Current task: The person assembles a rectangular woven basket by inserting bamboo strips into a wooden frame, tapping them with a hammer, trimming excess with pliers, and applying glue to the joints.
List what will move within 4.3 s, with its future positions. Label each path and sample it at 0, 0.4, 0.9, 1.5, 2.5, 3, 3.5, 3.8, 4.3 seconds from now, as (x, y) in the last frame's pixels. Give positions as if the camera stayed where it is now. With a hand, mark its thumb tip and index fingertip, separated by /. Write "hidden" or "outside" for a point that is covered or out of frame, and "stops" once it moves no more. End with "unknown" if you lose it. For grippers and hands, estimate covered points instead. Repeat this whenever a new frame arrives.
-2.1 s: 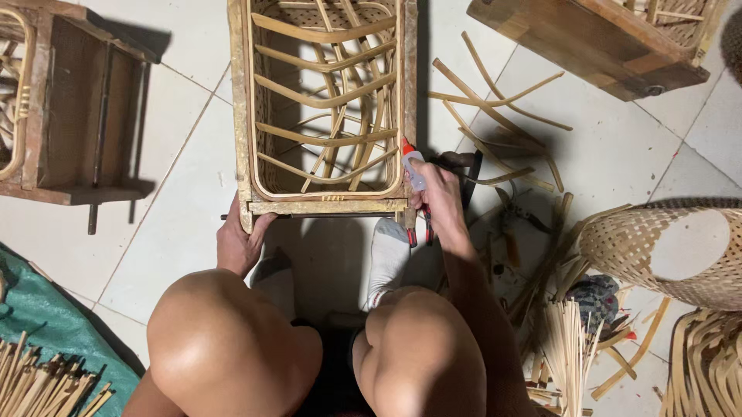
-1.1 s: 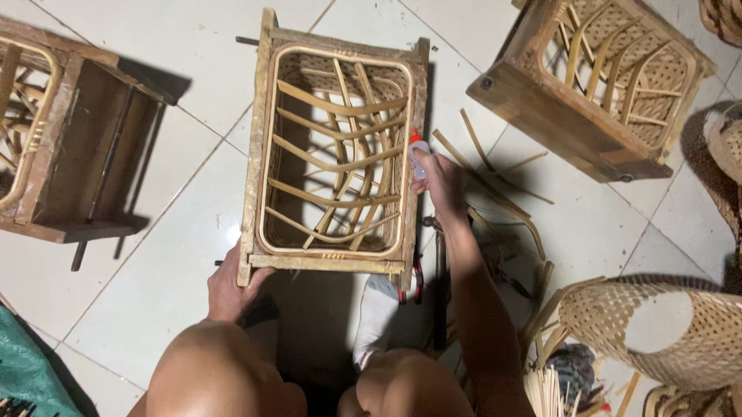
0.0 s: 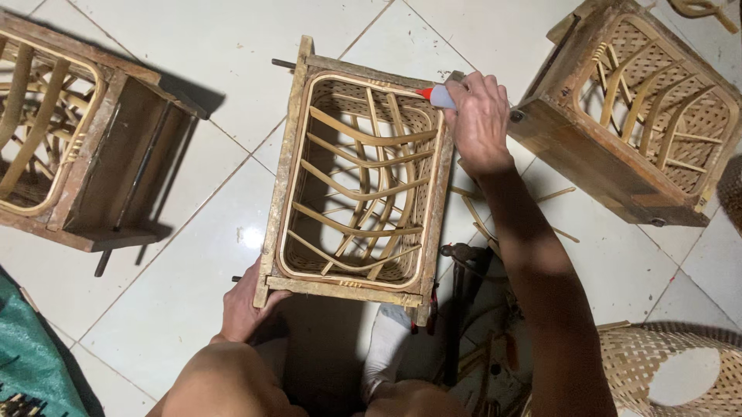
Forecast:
pale wooden mold with woven basket and wide bamboo ribs: (359, 183) (355, 185) (375, 194) (372, 199) (363, 212) (364, 189) (374, 201) (341, 181) (262, 204)
dark wooden mold with woven basket and wide bamboo ribs: (67, 133) (67, 133) (67, 133) (67, 133) (44, 143) (39, 107) (203, 67) outside outside
small glue bottle with red nozzle: (441, 96) (421, 92) (445, 100) (616, 307) (582, 277) stops
left hand: (290, 292)/(266, 252) (292, 294)/(268, 253) (293, 293)/(275, 257) (284, 300)/(277, 287) (53, 215)/(17, 219) (41, 169)/(9, 158) (186, 37)/(192, 45) (320, 195)/(279, 151) (205, 224)/(196, 204)
right hand: (454, 110)/(450, 84) (438, 107)/(434, 84) (449, 113)/(451, 94) (518, 242)/(528, 236) (440, 287)/(441, 272) (437, 289)/(443, 265) (446, 293)/(446, 278) (436, 276)/(433, 267) (359, 258)/(361, 243)

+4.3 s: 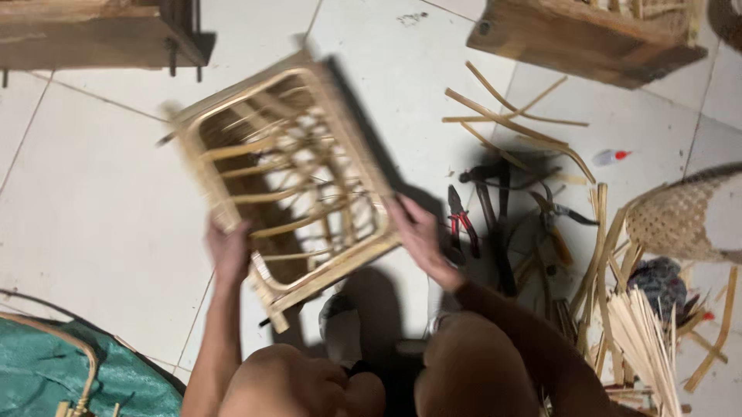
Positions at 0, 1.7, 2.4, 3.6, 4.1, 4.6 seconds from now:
pale wooden mold with woven basket and wide bamboo ribs: (292, 180) hidden (132, 192) (168, 197) stops
reddish wooden mold with woven basket and thin bamboo ribs: (591, 32) (620, 42) (548, 59) (408, 132) (400, 126) (387, 131)
right hand: (395, 213)/(393, 201) (536, 13)/outside (478, 100)/(494, 98) (439, 218)/(478, 185) (455, 205)/(480, 163) (448, 202)/(475, 168)

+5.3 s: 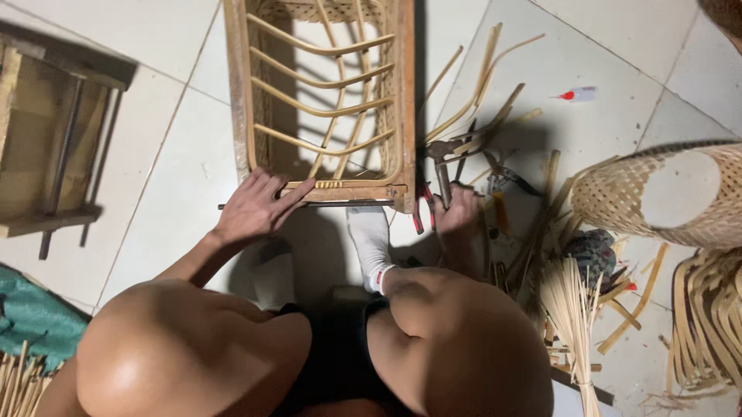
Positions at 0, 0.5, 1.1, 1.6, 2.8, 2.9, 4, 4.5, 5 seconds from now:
reddish wooden mold with woven basket and thin bamboo ribs: (322, 87) (321, 95) (317, 96) (319, 88) (313, 73) (312, 74) (320, 85) (319, 98) (321, 96)
hammer with dark handle: (444, 180) (484, 192) (390, 197) (333, 185) outside outside outside (438, 171) (424, 191)
left hand: (295, 205)/(312, 179) (285, 207)/(312, 181) (292, 201)/(302, 173) (225, 160)/(226, 147) (257, 156)/(230, 130) (255, 154)/(230, 129) (246, 147)/(247, 138) (247, 161)/(240, 140) (250, 177)/(242, 154)
right hand: (435, 197)/(448, 191) (472, 214)/(474, 220) (401, 218)/(402, 194) (340, 205)/(333, 179) outside outside (440, 18)/(432, 13) (443, 195)/(445, 172) (440, 214)/(440, 190)

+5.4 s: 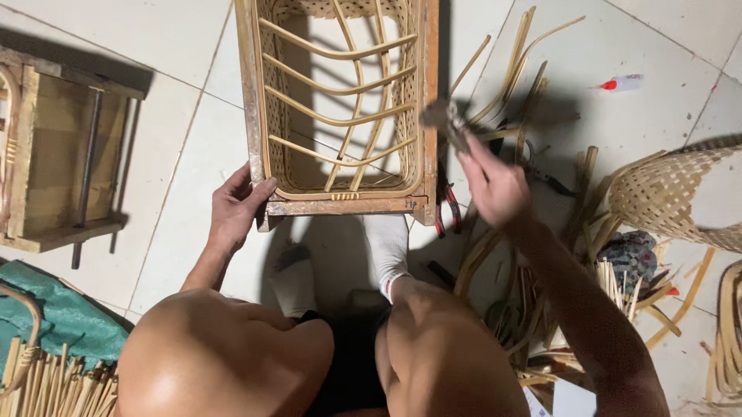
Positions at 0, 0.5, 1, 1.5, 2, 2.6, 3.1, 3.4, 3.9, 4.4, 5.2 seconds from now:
reddish wooden mold with woven basket and thin bamboo ribs: (340, 95) (340, 84) (342, 80) (345, 82) (334, 89) (336, 87) (333, 87) (322, 76) stops
small glue bottle with red nozzle: (624, 83) (624, 83) (624, 83) (624, 83) (624, 83) (625, 82) (605, 93) (585, 65) outside outside outside
hammer with dark handle: (452, 130) (375, 56) (307, 88) (458, 271) (444, 247) (440, 260) stops
left hand: (270, 183)/(260, 159) (264, 177)/(257, 158) (273, 182)/(249, 154) (318, 204)/(319, 174) (306, 208)/(320, 184) (305, 222)/(313, 190) (281, 206)/(298, 188) (289, 207)/(269, 166) (250, 51)/(215, 26) (249, 52)/(223, 33) (249, 51)/(223, 34)
right hand: (464, 155)/(464, 131) (398, 90)/(388, 77) (338, 119)/(334, 88) (465, 292)/(470, 277) (451, 267)/(459, 252) (591, 88)/(604, 85) (587, 94)/(605, 92) (567, 75)/(578, 71) outside outside outside

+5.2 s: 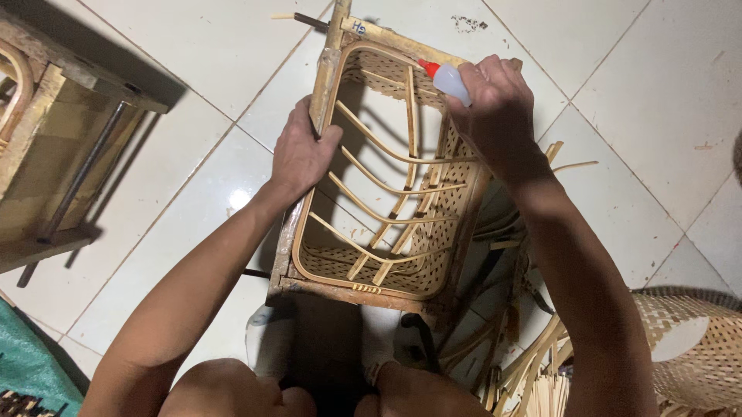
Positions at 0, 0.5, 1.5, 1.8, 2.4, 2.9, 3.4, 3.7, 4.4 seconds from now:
small glue bottle with red nozzle: (449, 81) (448, 83) (509, 103) (522, 111) (539, 113) (557, 144) (491, 222) (487, 222) (476, 265)
left hand: (334, 131)/(308, 97) (334, 130)/(307, 95) (339, 127)/(319, 95) (335, 132)/(314, 100) (336, 129)/(317, 100) (335, 131)/(317, 100) (339, 170)/(314, 134) (326, 205)/(303, 170) (317, 207)/(302, 171)
right hand: (452, 87)/(460, 72) (457, 87)/(464, 76) (517, 112)/(521, 101) (529, 115)/(535, 109) (544, 116)/(552, 109) (531, 156)/(542, 149) (497, 219)/(473, 221) (491, 219)/(471, 215) (474, 257)/(460, 264)

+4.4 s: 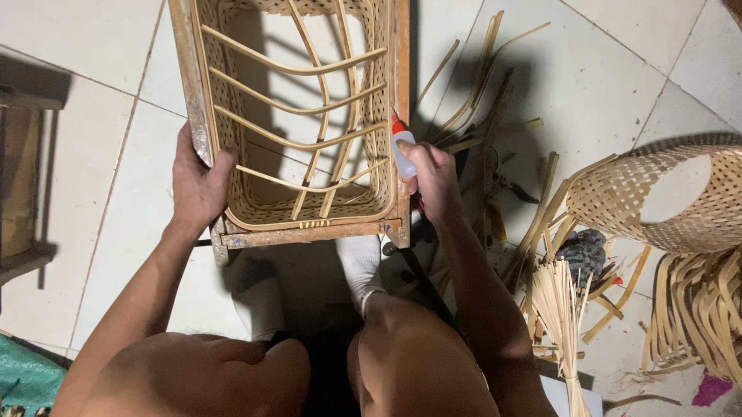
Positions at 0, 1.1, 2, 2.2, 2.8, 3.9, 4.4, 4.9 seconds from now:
reddish wooden mold with woven basket and thin bamboo ribs: (298, 102) (299, 118) (309, 120) (311, 119) (310, 117) (302, 107) (302, 106) (293, 95)
small glue bottle with red nozzle: (403, 151) (408, 235) (407, 220) (394, 220) (363, 218) (301, 225) (288, 226) (275, 148)
left hand: (229, 149)/(204, 118) (233, 151)/(205, 121) (246, 218)/(223, 184) (246, 218)/(221, 186) (246, 222)/(218, 186) (250, 231)/(215, 192) (253, 231)/(215, 192) (247, 229)/(215, 190)
right hand: (408, 147)/(399, 161) (406, 236)/(405, 240) (413, 234)/(410, 208) (400, 233)/(399, 208) (374, 234)/(367, 209) (313, 235)/(302, 214) (303, 234)/(294, 218) (278, 173)/(277, 152)

